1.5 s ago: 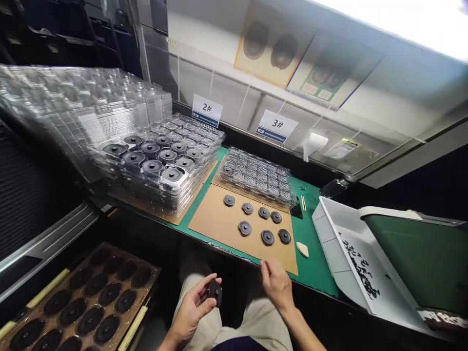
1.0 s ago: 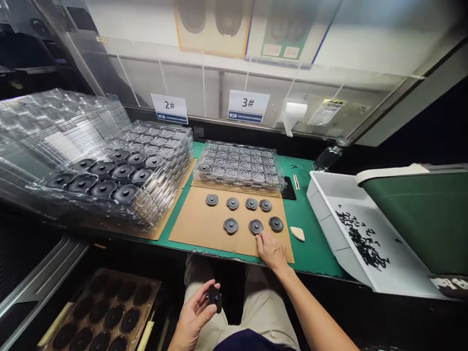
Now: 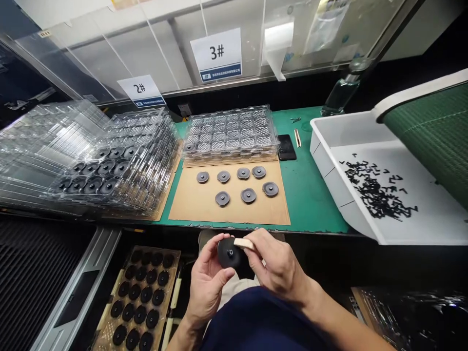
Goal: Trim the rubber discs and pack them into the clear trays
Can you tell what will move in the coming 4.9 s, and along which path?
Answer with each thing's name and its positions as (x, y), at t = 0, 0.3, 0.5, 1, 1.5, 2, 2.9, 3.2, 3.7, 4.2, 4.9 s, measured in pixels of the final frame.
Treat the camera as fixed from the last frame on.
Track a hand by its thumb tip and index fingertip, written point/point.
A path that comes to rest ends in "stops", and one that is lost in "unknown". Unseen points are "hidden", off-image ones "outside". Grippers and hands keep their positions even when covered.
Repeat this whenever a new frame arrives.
black rubber disc: (230, 253) (221, 256) (215, 259) (208, 258) (210, 257) (209, 256) (213, 266) (214, 267) (218, 271) (219, 267) (217, 275)
cream sponge pad: (245, 244) (238, 251) (233, 262) (225, 269) (225, 266) (235, 256) (226, 281) (229, 275) (234, 260) (227, 257) (219, 263)
left hand: (231, 268)/(221, 237) (220, 272)/(212, 241) (214, 273)/(208, 242) (209, 272)/(202, 243) (210, 271)/(204, 242) (205, 271)/(204, 240) (203, 254)/(216, 247) (204, 253)/(219, 247) (210, 255)/(225, 254) (209, 250)/(224, 255) (211, 253)/(226, 267)
right hand: (250, 254)/(241, 252) (240, 262)/(235, 266) (234, 265)/(229, 272) (224, 268)/(223, 278) (225, 262)/(227, 274) (233, 260)/(228, 267) (227, 275)/(232, 286) (231, 272)/(234, 282) (232, 262)/(234, 270) (227, 265)/(229, 270) (224, 269)/(212, 267)

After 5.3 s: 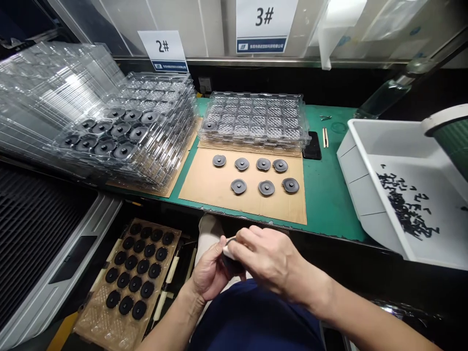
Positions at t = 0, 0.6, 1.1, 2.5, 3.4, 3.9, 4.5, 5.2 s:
black rubber disc: (233, 262) (230, 267) (225, 266) (210, 246) (211, 246) (229, 258) stops
cream sponge pad: (228, 251) (219, 252) (215, 254) (215, 235) (221, 297) (249, 278) (247, 275) (241, 279)
left hand: (227, 236)/(242, 248) (225, 234)/(240, 247) (219, 234)/(235, 245) (199, 238)/(210, 230) (196, 244)/(206, 229) (220, 262)/(220, 243) (223, 273)/(221, 243) (225, 255)/(229, 244)
right hand: (244, 255)/(237, 251) (233, 257)/(226, 253) (230, 257)/(223, 252) (219, 244)/(223, 248) (220, 299)/(222, 302) (239, 255)/(245, 277) (234, 252)/(242, 278) (235, 257)/(250, 275)

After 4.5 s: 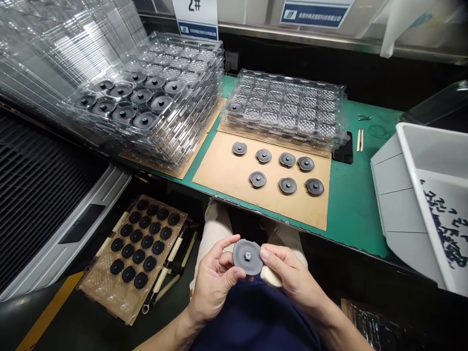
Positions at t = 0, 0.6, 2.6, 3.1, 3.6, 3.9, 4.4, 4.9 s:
black rubber disc: (248, 256) (246, 255) (102, 262) (107, 259) stops
cream sponge pad: (271, 276) (261, 278) hidden (261, 258) (284, 259) stops
black rubber disc: (239, 148) (239, 148) (239, 148) (239, 148) (239, 165) (249, 244) (258, 257) (250, 249)
left hand: (243, 269)/(239, 236) (243, 249)/(246, 238) (106, 256)/(102, 257) (225, 173)/(226, 162) (247, 175)/(250, 157) (259, 264)/(267, 231) (265, 285)/(258, 235) (261, 274)/(250, 231)
right hand: (259, 250)/(261, 277) (256, 254)/(270, 274) unknown

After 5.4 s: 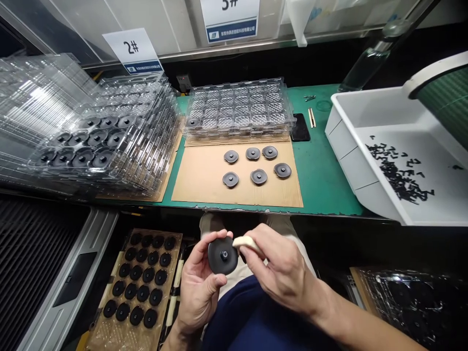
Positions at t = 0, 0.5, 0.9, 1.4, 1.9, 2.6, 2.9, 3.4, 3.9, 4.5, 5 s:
cream sponge pad: (245, 243) (241, 242) (237, 258) (242, 261) (245, 247) (242, 256) (243, 252) (244, 244) (232, 250) (228, 252) (220, 253)
black rubber disc: (222, 255) (221, 255) (222, 255) (227, 257) (232, 260) (228, 250) (231, 257) (235, 257) (237, 264) (233, 265) (228, 264)
left hand: (222, 277)/(214, 236) (213, 269)/(214, 234) (211, 246)/(221, 234) (217, 246)/(225, 237) (225, 246)/(239, 243) (219, 240)/(228, 232) (223, 244)/(237, 243) (224, 240)/(238, 243) (230, 242)/(241, 255) (225, 243)/(236, 255) (217, 241)/(230, 251)
right hand: (246, 257)/(246, 270) (244, 257)/(249, 271) (241, 256)/(247, 269) (245, 259)/(254, 271) (248, 253)/(251, 262) (246, 252)/(250, 262) (245, 252)/(249, 260) (246, 250)/(250, 258) (237, 257)/(236, 255) (234, 254)/(227, 253) (229, 253)/(228, 252)

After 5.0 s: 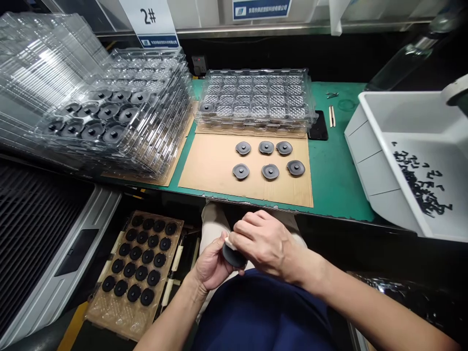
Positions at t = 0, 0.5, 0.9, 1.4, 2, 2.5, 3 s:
cream sponge pad: (230, 242) (222, 243) (224, 229) (208, 232) (225, 227) (229, 224) (235, 231)
black rubber disc: (234, 253) (233, 254) (222, 240) (208, 225) (208, 235) (212, 232) (219, 238)
left hand: (226, 230)/(237, 241) (221, 227)/(236, 235) (209, 228)/(224, 226) (212, 245)/(203, 218) (208, 251)/(198, 220) (211, 248)/(201, 218) (208, 241)/(213, 219)
right hand: (240, 243)/(237, 242) (232, 241)/(225, 239) (229, 233)/(230, 238) (213, 239)/(222, 251) (225, 236)/(233, 247) (229, 234)/(239, 245) (236, 239)/(248, 249)

